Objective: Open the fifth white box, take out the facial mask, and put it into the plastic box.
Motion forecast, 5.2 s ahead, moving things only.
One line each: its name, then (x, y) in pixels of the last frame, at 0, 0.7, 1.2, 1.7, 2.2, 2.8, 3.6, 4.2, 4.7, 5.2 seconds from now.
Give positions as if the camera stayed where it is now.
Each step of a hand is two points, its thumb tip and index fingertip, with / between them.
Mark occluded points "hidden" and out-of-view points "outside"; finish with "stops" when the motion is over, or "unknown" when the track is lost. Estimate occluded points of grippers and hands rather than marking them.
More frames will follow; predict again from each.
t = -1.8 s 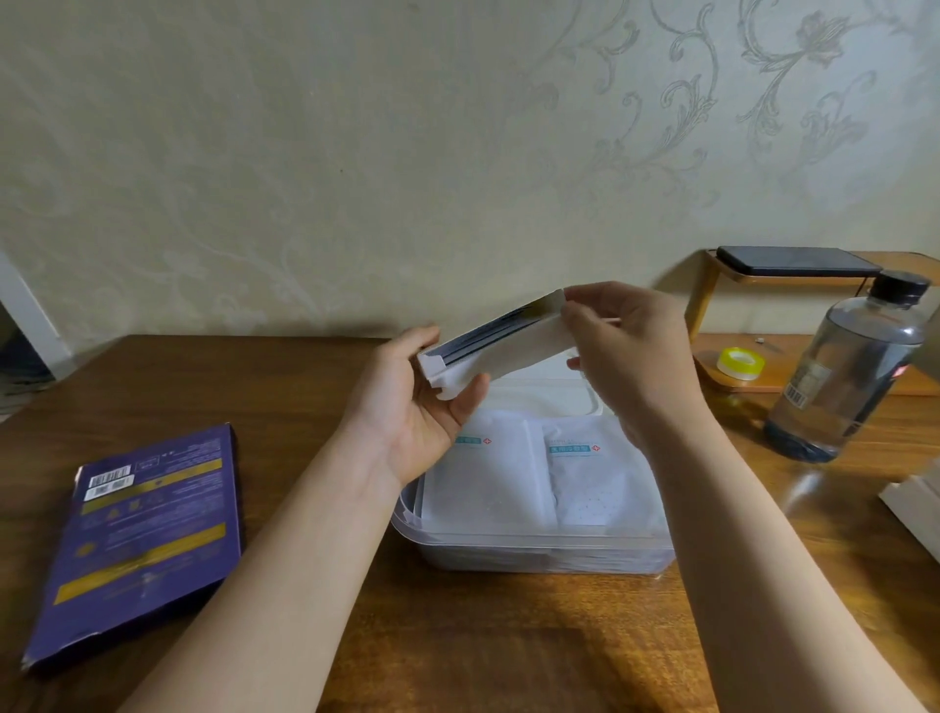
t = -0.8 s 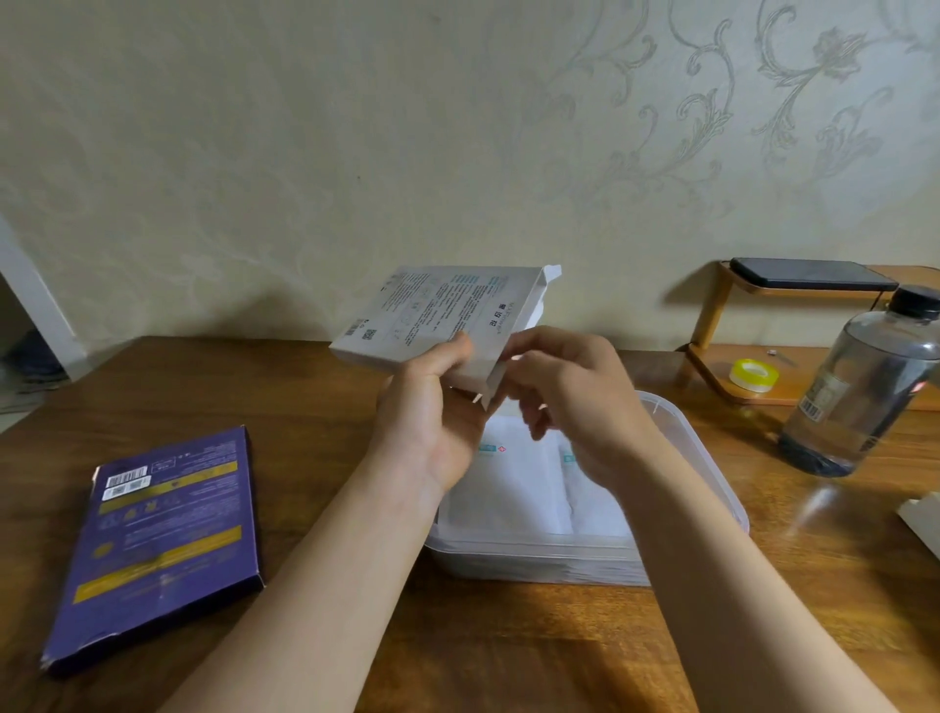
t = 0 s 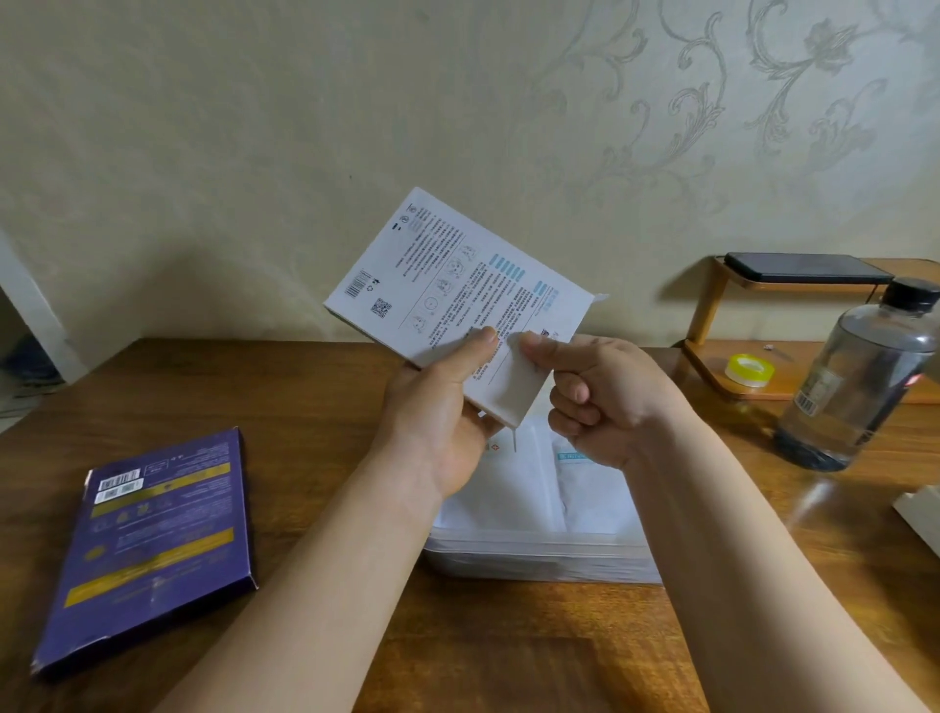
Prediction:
white cardboard mask box: (458, 294) (444, 302) (438, 314) (412, 322) (430, 329) (400, 322) (418, 322) (425, 321) stops
white facial mask sachet: hidden hidden (514, 352) (523, 360) (517, 371) (605, 276) (612, 468) (613, 494) stops
left hand: (498, 335)/(489, 301) (476, 327)/(470, 303) (464, 326)/(462, 311) (450, 330)/(440, 317) (455, 332)/(449, 319) (428, 327)/(418, 318) (454, 338)/(428, 330) (457, 336)/(433, 326) stops
right hand: (522, 344)/(528, 345) (522, 332)/(561, 358) (523, 324)/(538, 346) (558, 346)/(529, 332) (544, 348)/(528, 328) (645, 279)/(670, 277) (623, 427)/(632, 382) (580, 525)/(556, 434) (581, 550)/(543, 435) (571, 538)/(543, 428)

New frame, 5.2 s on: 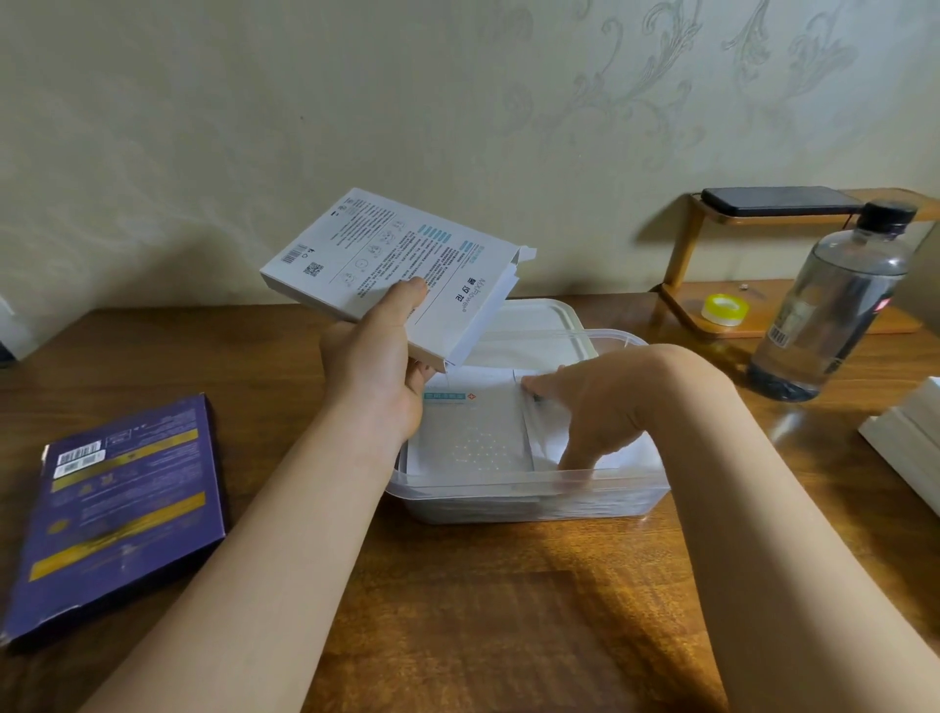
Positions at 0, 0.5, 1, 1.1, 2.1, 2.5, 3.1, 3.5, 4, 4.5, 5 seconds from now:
white cardboard mask box: (394, 269) (394, 262) (407, 261) (402, 260) (376, 271) (326, 269) (337, 273) stops
white facial mask sachet: hidden (477, 315) (486, 309) (490, 303) (502, 279) (530, 278) (477, 404) (473, 406) (470, 424) (463, 425) (461, 424)
left hand: (427, 282)/(404, 276) (425, 278)/(407, 263) (435, 262)/(424, 255) (439, 268)/(426, 256) (414, 285)/(401, 270) (387, 283)/(358, 275) (400, 289)/(368, 272) (400, 290)/(366, 271) (401, 291)/(366, 273) (403, 291)/(368, 271) (407, 291)/(377, 275)
right hand: (549, 478)/(520, 375) (483, 301)/(480, 314) (488, 292)/(492, 297) (483, 287)/(488, 293) (522, 292)/(512, 253) (552, 268)/(560, 255) (492, 373)/(478, 323) (502, 377)/(488, 346) (480, 414)/(488, 340) (439, 465)/(421, 379) (433, 470)/(416, 378)

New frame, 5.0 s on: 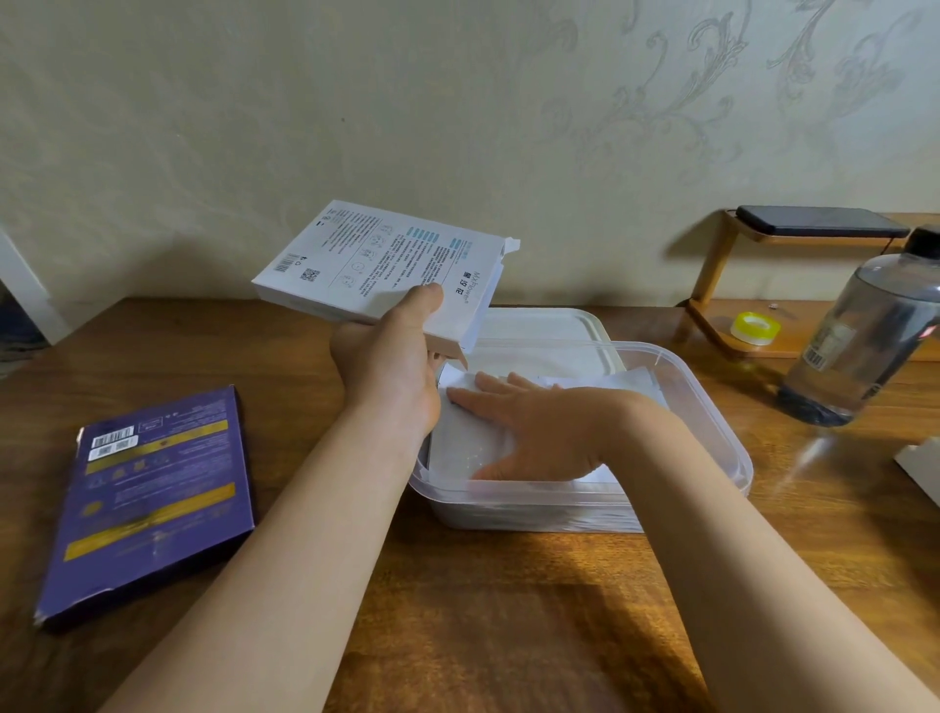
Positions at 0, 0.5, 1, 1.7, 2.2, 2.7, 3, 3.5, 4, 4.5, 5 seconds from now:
white cardboard mask box: (385, 271) (389, 267) (422, 255) (445, 258) (411, 268) (428, 281) (416, 268) (426, 273) stops
white facial mask sachet: hidden hidden (524, 310) (559, 299) (553, 287) (565, 294) (662, 280) (653, 403) (629, 424) (630, 432) (621, 431)
left hand: (445, 294)/(418, 276) (450, 293)/(422, 274) (474, 290)/(451, 261) (491, 289)/(475, 265) (463, 287)/(441, 267) (470, 299)/(455, 285) (469, 298)/(444, 278) (476, 303)/(447, 274) (476, 301)/(444, 272) (475, 301)/(448, 277) (477, 302)/(452, 283)
right hand: (463, 474)/(446, 380) (442, 472)/(436, 380) (520, 297)/(511, 311) (525, 297)/(537, 296) (565, 287)/(576, 285) (573, 305)/(563, 279) (656, 259)/(678, 248) (616, 361)/(609, 332) (642, 363)/(635, 350) (563, 485)/(560, 389) (563, 487)/(574, 403)

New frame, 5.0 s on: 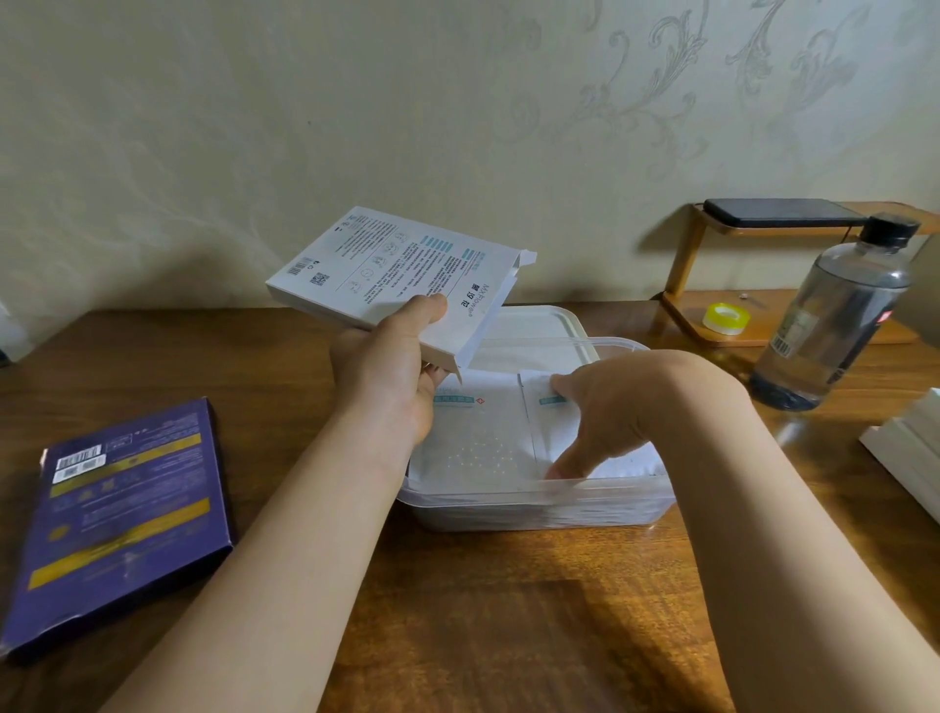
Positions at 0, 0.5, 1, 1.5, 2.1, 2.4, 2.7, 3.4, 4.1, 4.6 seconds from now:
white cardboard mask box: (397, 278) (399, 276) (399, 274) (399, 256) (392, 262) (364, 258) (362, 267) (307, 260) (350, 263) (346, 263)
white facial mask sachet: hidden hidden hidden (488, 313) (500, 306) (506, 296) (506, 294) (524, 303) (484, 419) (475, 427)
white facial mask sachet: hidden hidden hidden hidden hidden hidden hidden (414, 288) (456, 303) (453, 301)
left hand: (450, 304)/(424, 286) (449, 305)/(425, 286) (447, 301)/(421, 281) (448, 289)/(426, 261) (442, 291)/(422, 268) (421, 286)/(398, 261) (415, 287)/(397, 266) (372, 276)/(336, 264) (411, 288)/(378, 262) (406, 287)/(370, 264)
right hand: (543, 485)/(552, 400) (542, 478)/(545, 386) (515, 409)/(529, 351) (486, 298)/(490, 312) (478, 292)/(501, 303) (511, 279)/(520, 285) (570, 293)/(544, 242) (561, 274)/(567, 262) (483, 390)/(490, 340) (462, 411)/(481, 341)

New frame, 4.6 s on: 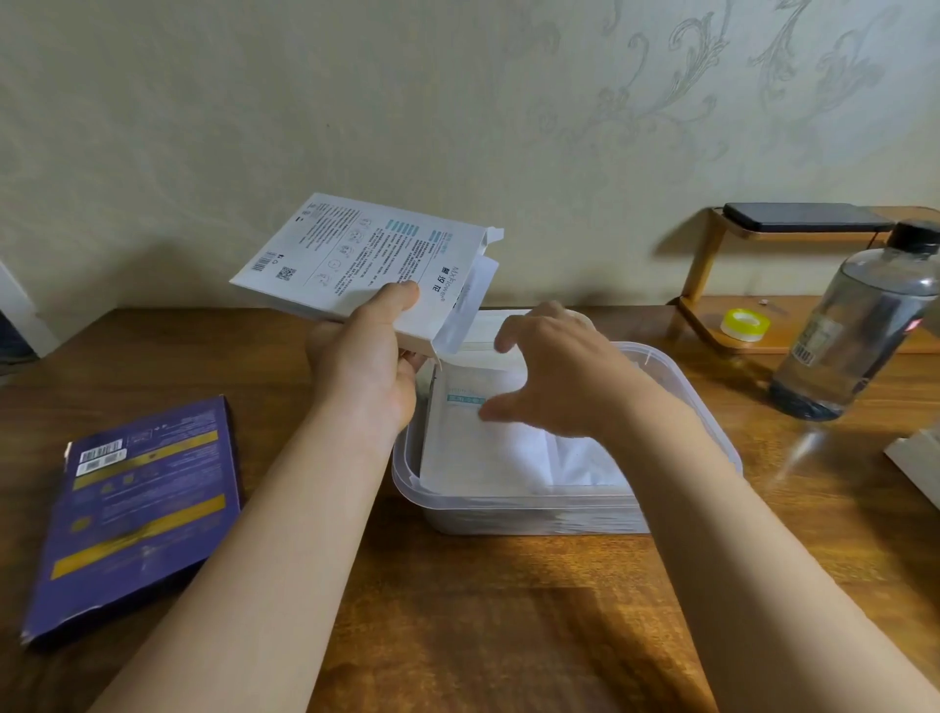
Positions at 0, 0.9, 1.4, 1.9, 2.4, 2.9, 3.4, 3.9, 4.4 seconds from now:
white cardboard mask box: (363, 265) (378, 267) (378, 266) (403, 258) (386, 269) (392, 271) (401, 265) stops
white facial mask sachet: (467, 304) (482, 319) (483, 317) (502, 314) (515, 298) (565, 268) (617, 392) (606, 424) (602, 432)
left hand: (421, 290)/(386, 267) (436, 299)/(409, 277) (436, 296)/(406, 267) (454, 293)/(433, 264) (441, 290)/(417, 268) (440, 293)/(420, 273) (456, 306)/(432, 276) (459, 305)/(433, 278) (465, 305)/(442, 278)
right hand: (475, 414)/(495, 344) (445, 480)/(429, 388) (432, 478)/(422, 389) (503, 297)/(494, 329) (580, 312)/(554, 255) (618, 255)/(634, 235) (612, 333)/(608, 310) (636, 364)/(615, 340) (509, 435)/(529, 378)

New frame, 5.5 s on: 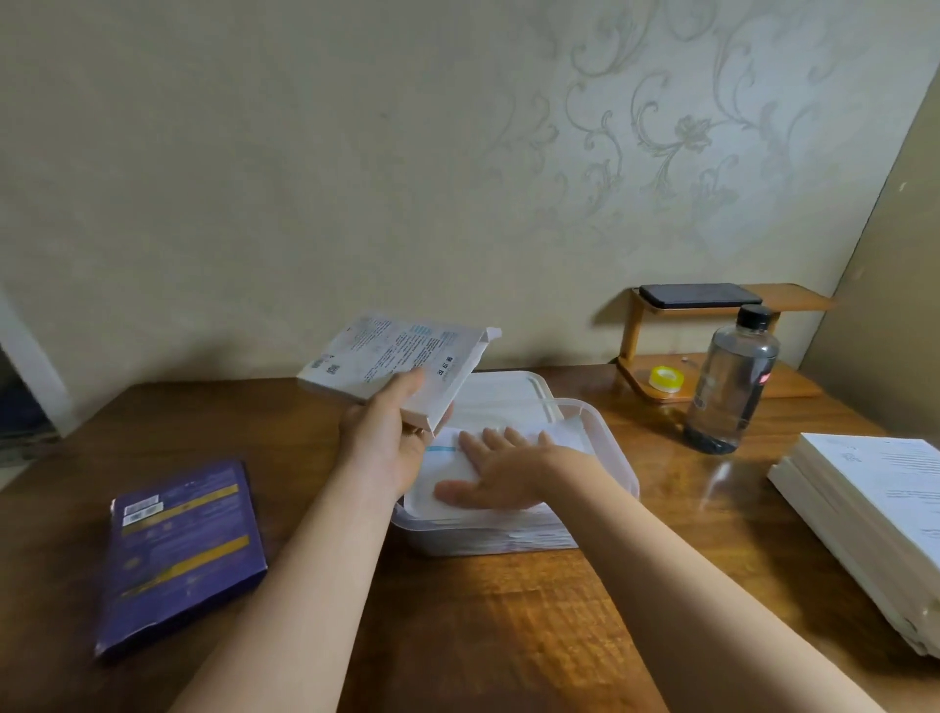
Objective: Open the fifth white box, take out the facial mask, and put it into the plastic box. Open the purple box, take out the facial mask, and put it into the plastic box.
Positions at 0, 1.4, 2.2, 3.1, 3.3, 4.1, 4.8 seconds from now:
white cardboard mask box: (397, 365) outside outside hidden hidden hidden hidden
purple box with gold stripes: (182, 550) (182, 550) (182, 550) (182, 550) (164, 560) (231, 464) (420, 366)
left hand: (427, 375)/(413, 361) outside (935, 474)/(909, 506) (155, 504)/(143, 499) (71, 581)/(78, 609) (207, 498)/(212, 486) (431, 390)/(416, 372)
right hand: (435, 487)/(461, 431) outside outside (215, 544)/(229, 556) (213, 565)/(208, 570) (275, 462)/(285, 465) (453, 401)/(446, 399)

